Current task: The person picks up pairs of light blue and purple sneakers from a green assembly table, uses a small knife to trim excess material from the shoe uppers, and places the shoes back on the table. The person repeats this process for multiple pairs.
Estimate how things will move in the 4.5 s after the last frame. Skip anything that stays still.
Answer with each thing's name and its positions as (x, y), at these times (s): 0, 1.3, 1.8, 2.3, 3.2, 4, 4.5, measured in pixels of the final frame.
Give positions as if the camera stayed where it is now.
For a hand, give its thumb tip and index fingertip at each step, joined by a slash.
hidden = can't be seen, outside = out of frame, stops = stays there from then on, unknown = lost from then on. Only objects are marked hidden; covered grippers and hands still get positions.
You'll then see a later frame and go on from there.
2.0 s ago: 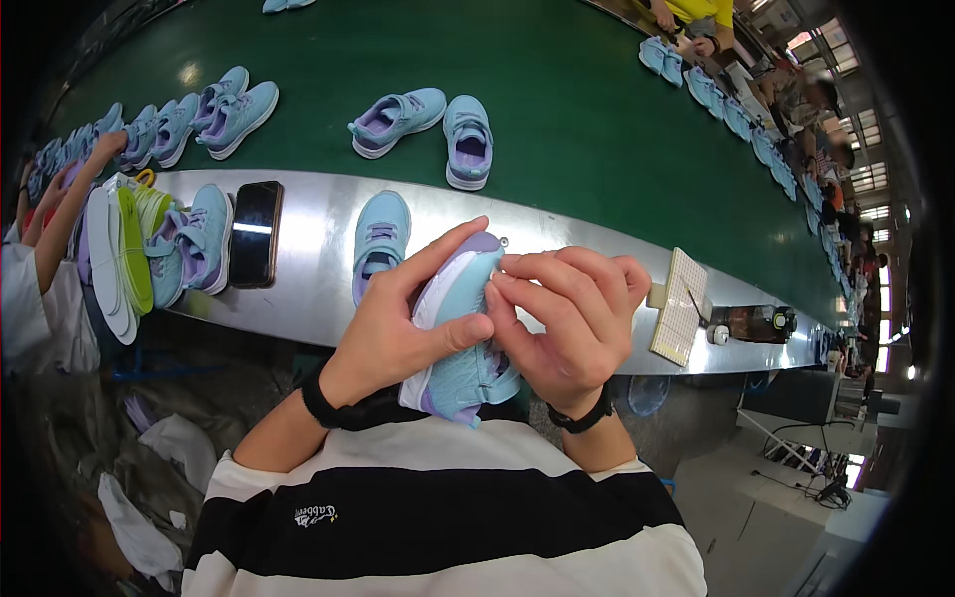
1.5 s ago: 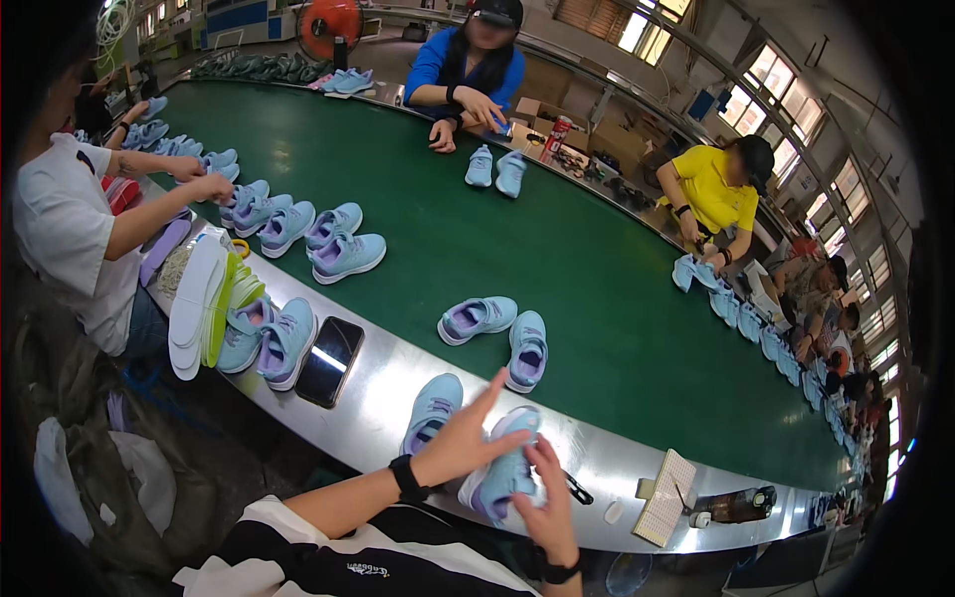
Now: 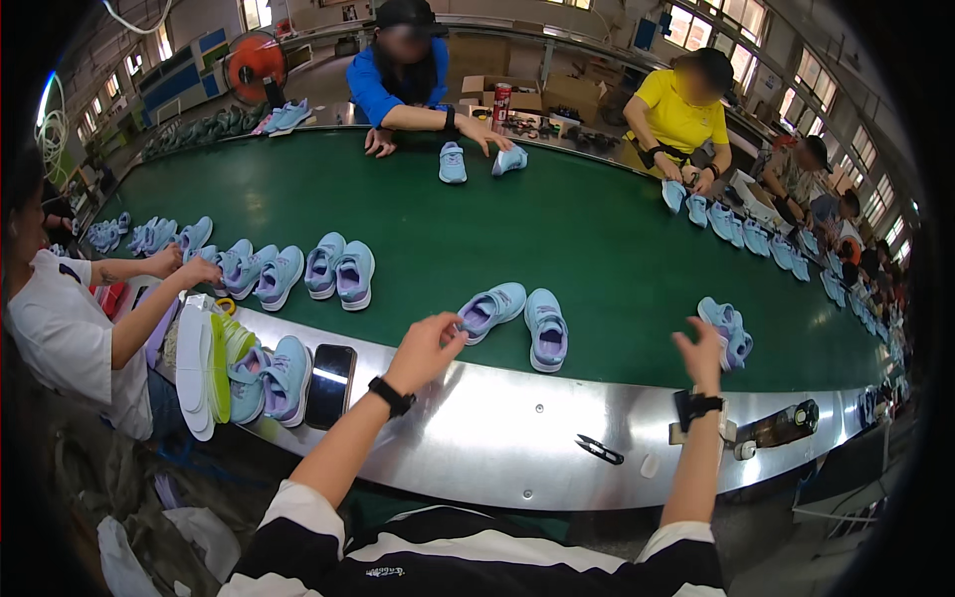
light blue and purple sneaker: (489, 310) (454, 378) (455, 410) (439, 409) (434, 411) (448, 425) (428, 419)
light blue and purple sneaker: (546, 328) (525, 390) (503, 414) (511, 417) (488, 420) stops
black thread snips: (600, 449) (600, 449) (600, 449) (600, 449) (582, 440) (486, 421) (552, 402)
left hand: (467, 341)/(461, 324) (423, 419)/(416, 371) (441, 444)/(442, 400) (410, 398)/(434, 396) (403, 392)/(435, 396) (428, 406)/(438, 418) (421, 407)/(426, 403)
right hand: (673, 341)/(687, 322) (528, 429)/(548, 382) (502, 451)/(523, 404) (538, 409)/(512, 401) (570, 442)/(588, 418) (473, 424)/(493, 401) (547, 405)/(559, 396)

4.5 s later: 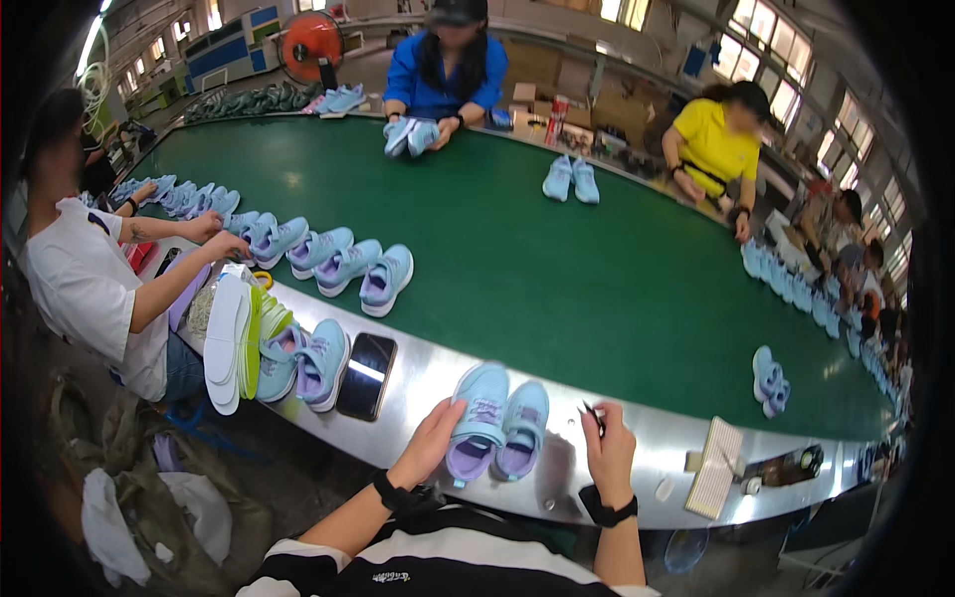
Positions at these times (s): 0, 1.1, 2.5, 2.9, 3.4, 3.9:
light blue and purple sneaker: (477, 422) (648, 281) hidden hidden hidden hidden
light blue and purple sneaker: (521, 430) (676, 284) hidden hidden hidden hidden
black thread snips: (595, 418) (671, 448) stops
light blue and purple sneaker: (348, 266) (348, 266) (427, 309) (508, 447) (502, 421) (503, 435)
light blue and purple sneaker: (386, 279) (386, 279) (470, 315) (556, 436) (570, 433) (552, 438)
left hand: (464, 408)/(466, 404) (449, 422)/(452, 418) (455, 355)/(441, 325) (487, 466)/(481, 434) (471, 439)/(470, 406) (480, 467)/(489, 428)
right hand: (584, 420)/(596, 413) (666, 267)/(683, 274) (590, 462)/(599, 441) (559, 461)/(567, 439) (555, 468)/(571, 425) (535, 476)/(560, 433)

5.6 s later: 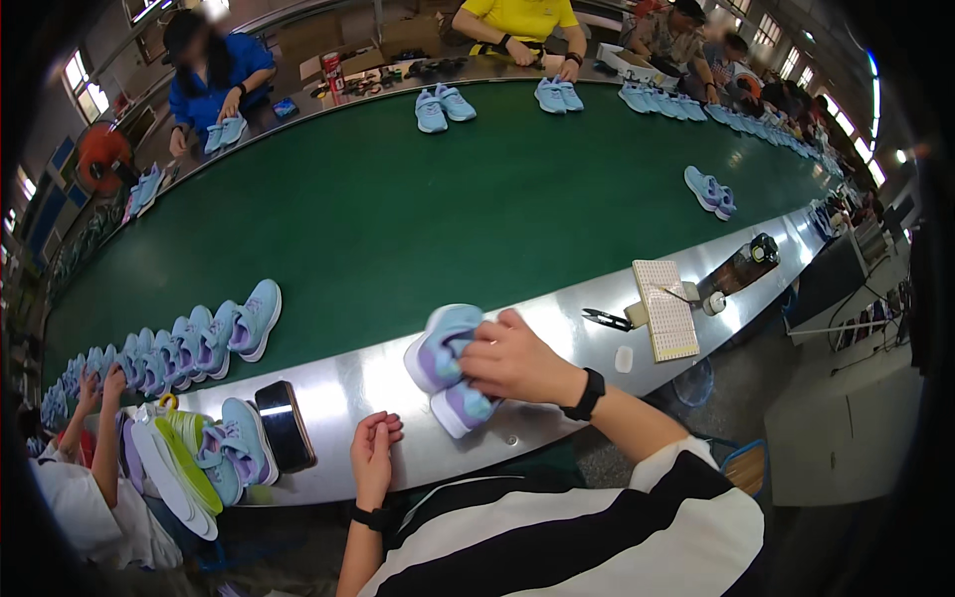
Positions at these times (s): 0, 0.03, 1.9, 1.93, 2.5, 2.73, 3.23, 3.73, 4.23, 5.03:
black thread snips: (606, 319) (606, 319) (606, 319) (606, 319) (563, 313) (447, 381) (443, 380) (429, 385) (465, 362) (553, 325)
light blue and purple sneaker: (219, 339) (219, 339) (402, 428) (402, 430) (386, 409) (393, 410) (386, 413) (392, 413) stops
light blue and purple sneaker: (255, 319) (255, 319) (438, 394) (438, 398) (434, 408) stops
left hand: (381, 422)/(388, 413) (381, 423)/(388, 414) (401, 450)/(373, 416) (403, 452)/(371, 419) (377, 438)/(361, 396) (378, 443)/(365, 397) (379, 450)/(367, 405) (381, 449)/(369, 405) (396, 427)/(379, 405) (397, 432)/(382, 413)
right hand: (481, 379)/(475, 369) (489, 371)/(483, 359) (463, 418)/(463, 379) (462, 420)/(461, 383) (551, 323)/(561, 319) (442, 394)/(447, 363) (427, 388)/(439, 363) (423, 396)/(431, 369) (453, 367)/(464, 348) (538, 339)/(555, 301)

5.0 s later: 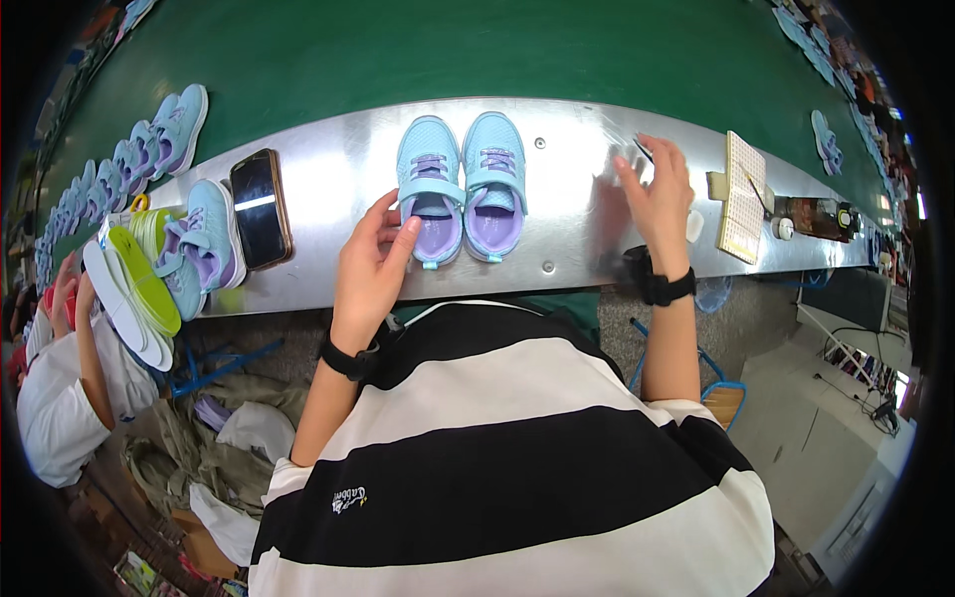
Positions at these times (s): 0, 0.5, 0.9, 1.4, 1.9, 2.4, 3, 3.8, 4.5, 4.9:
black thread snips: (643, 151) (670, 156) stops
light blue and purple sneaker: (430, 190) (424, 184) (405, 172) (423, 199) (413, 149) (440, 169) (581, 4) hidden hidden hidden
light blue and purple sneaker: (494, 185) (504, 179) (516, 138) (498, 185) (500, 139) (520, 160) outside hidden hidden hidden
light blue and purple sneaker: (157, 140) (157, 140) (157, 140) (157, 140) (157, 140) (157, 140) (157, 140) (199, 107) (437, 183) (439, 179)
light blue and purple sneaker: (184, 130) (184, 130) (184, 130) (184, 130) (184, 130) (184, 130) (184, 130) (227, 94) (516, 186) (517, 179)
left hand: (415, 223)/(399, 196) (393, 232)/(402, 200) (404, 247)/(360, 176) (408, 216)/(386, 181) (362, 158)/(412, 145) (402, 204)/(407, 190) (409, 220)/(408, 200) (247, 127)/(224, 106) (421, 235)/(387, 187) (431, 230)/(406, 182)
right hand: (617, 158)/(653, 125) (526, 206)/(510, 173) (533, 211)/(558, 132) (530, 190)/(538, 150) (544, 124)/(487, 120) (498, 233)/(471, 222) outside (573, 286)/(559, 233) (520, 217)/(542, 164) (525, 211)/(539, 169)

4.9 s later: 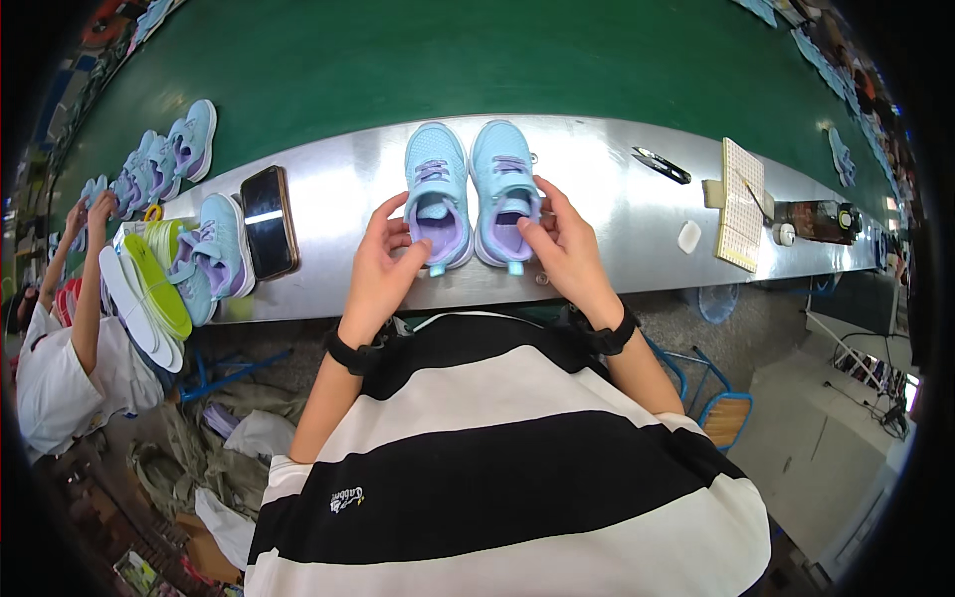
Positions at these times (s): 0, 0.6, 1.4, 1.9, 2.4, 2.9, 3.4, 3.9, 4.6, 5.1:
light blue and purple sneaker: (437, 194) (419, 184) (421, 223) (410, 194) (405, 206) (405, 206) (405, 206) (428, 188) outside outside
light blue and purple sneaker: (504, 193) (508, 174) (500, 209) (492, 179) (506, 193) (491, 215) (485, 199) (484, 195) outside outside
light blue and purple sneaker: (197, 140) (197, 140) (197, 140) (197, 140) (197, 140) (197, 140) (197, 140) (197, 140) (197, 140) (163, 128)
left hand: (429, 243)/(406, 197) (405, 245)/(387, 187) (377, 206)/(379, 180) (373, 215)/(378, 185) (493, 190)/(486, 163) (443, 149)/(425, 123) (378, 189)/(355, 169) (394, 221)/(390, 195) (367, 226)/(373, 226) (261, 122)/(247, 111)
right hand: (519, 223)/(534, 183) (533, 221)/(521, 173) (537, 190)/(530, 159) (538, 177)/(524, 148) (533, 221)/(553, 151) (507, 248)/(535, 171) (527, 205)/(536, 165) (467, 222)/(461, 216) unknown

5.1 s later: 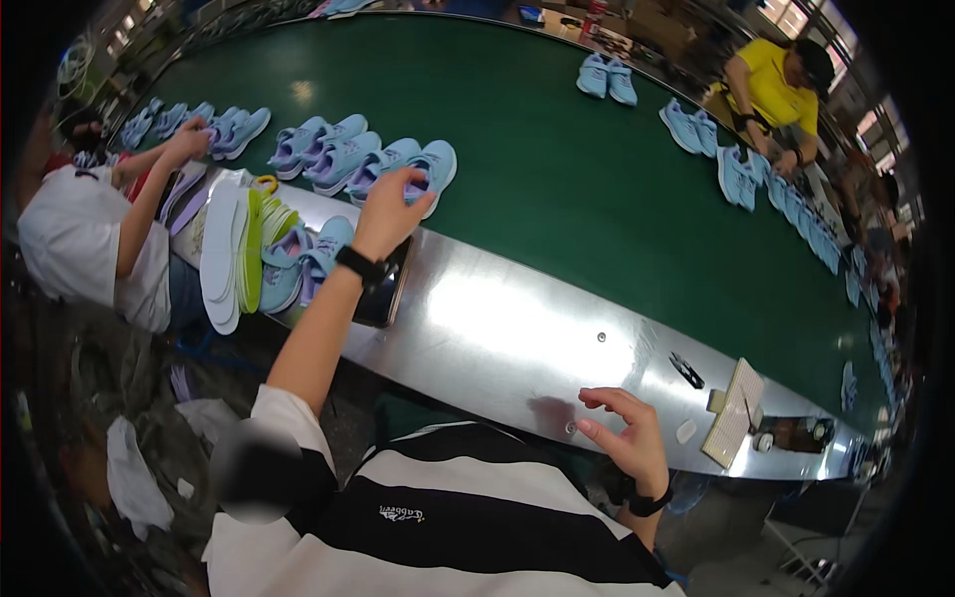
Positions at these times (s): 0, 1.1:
light blue and purple sneaker: (384, 169) (538, 352)
light blue and purple sneaker: (428, 176) (580, 352)
left hand: (430, 197)/(420, 177) (533, 373)/(528, 349)
right hand: (578, 424)/(584, 394) (562, 378)/(598, 344)

